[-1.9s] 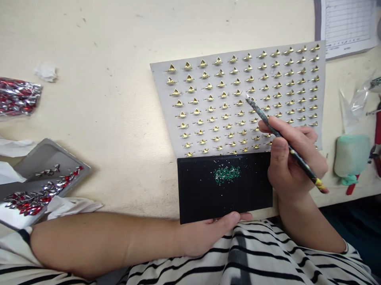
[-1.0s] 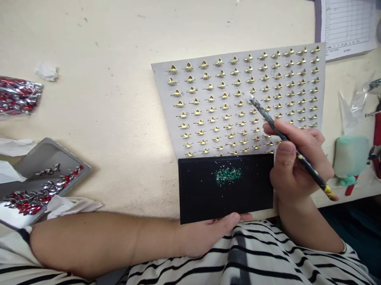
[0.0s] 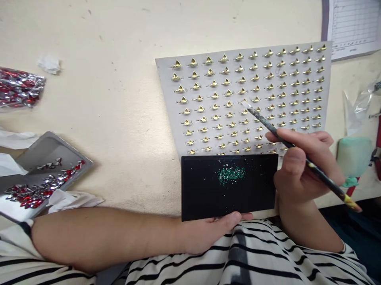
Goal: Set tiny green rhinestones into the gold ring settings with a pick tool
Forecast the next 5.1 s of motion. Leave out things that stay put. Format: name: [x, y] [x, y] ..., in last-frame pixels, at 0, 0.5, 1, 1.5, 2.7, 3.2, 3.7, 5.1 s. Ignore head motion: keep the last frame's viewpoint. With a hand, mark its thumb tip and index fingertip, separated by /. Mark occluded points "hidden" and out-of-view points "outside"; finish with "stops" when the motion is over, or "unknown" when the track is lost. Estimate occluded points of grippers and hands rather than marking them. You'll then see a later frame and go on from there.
dark pick tool with white tip: [301, 156] [347, 194] [343, 219] [291, 190] hidden [285, 200] [285, 199] [278, 176]
black tray of green rhinestones: [229, 187] [237, 189] [241, 188] [236, 185] [237, 181] stops
left hand: [242, 210]/[253, 217] [250, 222]/[260, 220] [255, 222]/[265, 218] [247, 210]/[262, 215] [244, 208]/[264, 220] [244, 209]/[264, 221] [245, 210]/[263, 221] [243, 207]/[263, 219]
right hand: [292, 150]/[285, 132] [321, 180]/[329, 160] [310, 198]/[301, 181] [268, 175]/[262, 165] unknown

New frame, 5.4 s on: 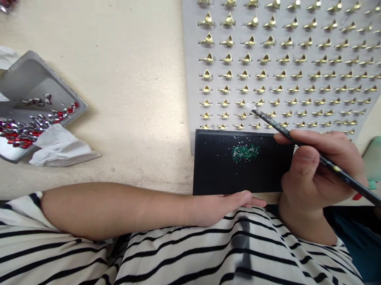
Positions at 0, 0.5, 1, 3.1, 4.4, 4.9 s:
dark pick tool with white tip: [314, 154] [315, 156] [311, 181] hidden hidden hidden
right hand: [301, 146]/[296, 133] [307, 150]/[302, 135] [315, 183]/[291, 178] unknown

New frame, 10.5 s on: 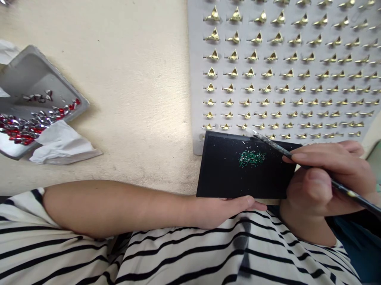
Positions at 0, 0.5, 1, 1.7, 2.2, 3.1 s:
right hand: [316, 169]/[293, 161] [309, 168]/[292, 161] [309, 167]/[292, 160] [311, 165]/[293, 156] [321, 161]/[301, 151] [320, 165]/[293, 159]

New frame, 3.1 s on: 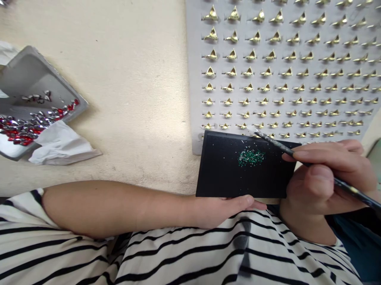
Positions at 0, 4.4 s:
dark pick tool with white tip: [316, 168] [331, 174]
right hand: [320, 163]/[293, 158] [328, 169]/[301, 163]

